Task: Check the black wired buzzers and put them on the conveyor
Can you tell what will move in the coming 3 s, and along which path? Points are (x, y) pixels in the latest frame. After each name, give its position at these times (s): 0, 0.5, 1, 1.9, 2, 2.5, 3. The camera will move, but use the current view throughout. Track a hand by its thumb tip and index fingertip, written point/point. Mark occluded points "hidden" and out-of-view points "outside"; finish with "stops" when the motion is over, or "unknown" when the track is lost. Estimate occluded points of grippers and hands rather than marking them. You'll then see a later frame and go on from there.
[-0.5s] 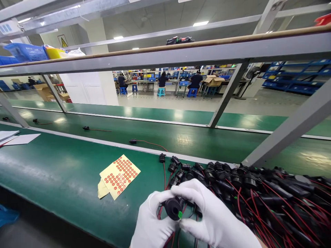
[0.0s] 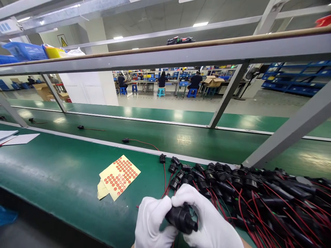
black buzzer with red wires: (180, 218) (173, 207) (180, 219) (179, 230) (179, 231) (179, 224) (175, 214)
left hand: (178, 221)/(169, 200) (170, 210)/(184, 214) (181, 218)/(178, 230) (172, 241)/(167, 235) (171, 244)/(167, 235) (186, 226)/(172, 233) (178, 226)/(178, 211)
right hand: (183, 226)/(175, 207) (186, 219)/(169, 200) (195, 208)/(177, 210) (198, 229)/(189, 223) (197, 230)/(192, 225) (195, 219)/(185, 216) (188, 197)/(178, 197)

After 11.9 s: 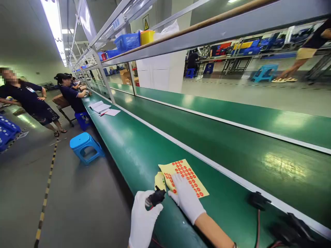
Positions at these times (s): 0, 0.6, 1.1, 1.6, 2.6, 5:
black buzzer with red wires: (156, 198) (153, 205) (149, 218) (170, 238) outside hidden
yellow sheet of red stickers: (183, 179) (177, 203) (175, 201) (175, 202) (183, 198) (183, 198)
left hand: (158, 205)/(155, 195) (147, 203)/(163, 199) (139, 220)/(153, 209) (160, 235)/(177, 243) outside unknown
right hand: (170, 192)/(169, 177) (173, 216)/(171, 203) (167, 228)/(165, 195) (182, 247)/(172, 219) outside unknown

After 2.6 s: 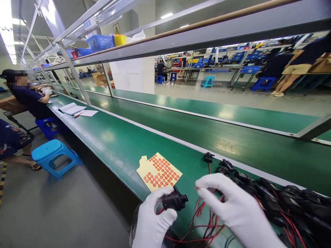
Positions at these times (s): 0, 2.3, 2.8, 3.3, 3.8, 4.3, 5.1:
black buzzer with red wires: (174, 200) outside outside stops
black buzzer with red wires: (208, 157) (208, 157) (208, 157) (208, 157) (216, 150) (237, 159) outside
left hand: (176, 211)/(171, 192) outside (269, 124)/(265, 116) (233, 200)/(241, 205) (215, 154)/(234, 153) unknown

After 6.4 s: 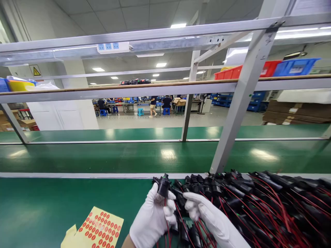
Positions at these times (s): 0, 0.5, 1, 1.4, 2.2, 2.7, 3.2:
black buzzer with red wires: (163, 187) (117, 138) (91, 147) (10, 175) stops
black buzzer with red wires: hidden (154, 190) (153, 191) (151, 183) (173, 223) (181, 230) (168, 187)
left hand: (159, 181)/(173, 197) (120, 134)/(122, 135) unknown

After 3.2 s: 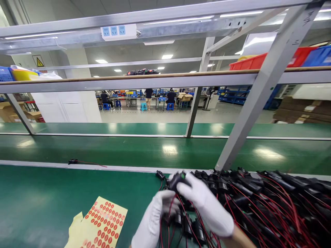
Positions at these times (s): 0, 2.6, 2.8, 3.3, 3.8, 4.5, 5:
black buzzer with red wires: (177, 183) (114, 161) stops
black buzzer with red wires: hidden (170, 221) (182, 235) (183, 225) (170, 186) (152, 154) (145, 156)
left hand: (158, 193)/(170, 194) (178, 223)/(173, 207) (183, 237)/(179, 210) (190, 240)/(176, 207) (151, 195)/(163, 193) (142, 184)/(144, 189) (141, 189)/(146, 190)
right hand: (175, 176)/(172, 176) (192, 233)/(185, 207) (185, 238)/(175, 207) (184, 227)/(174, 209) (167, 184)/(166, 180) (152, 155)/(152, 151) (159, 207)/(161, 199)

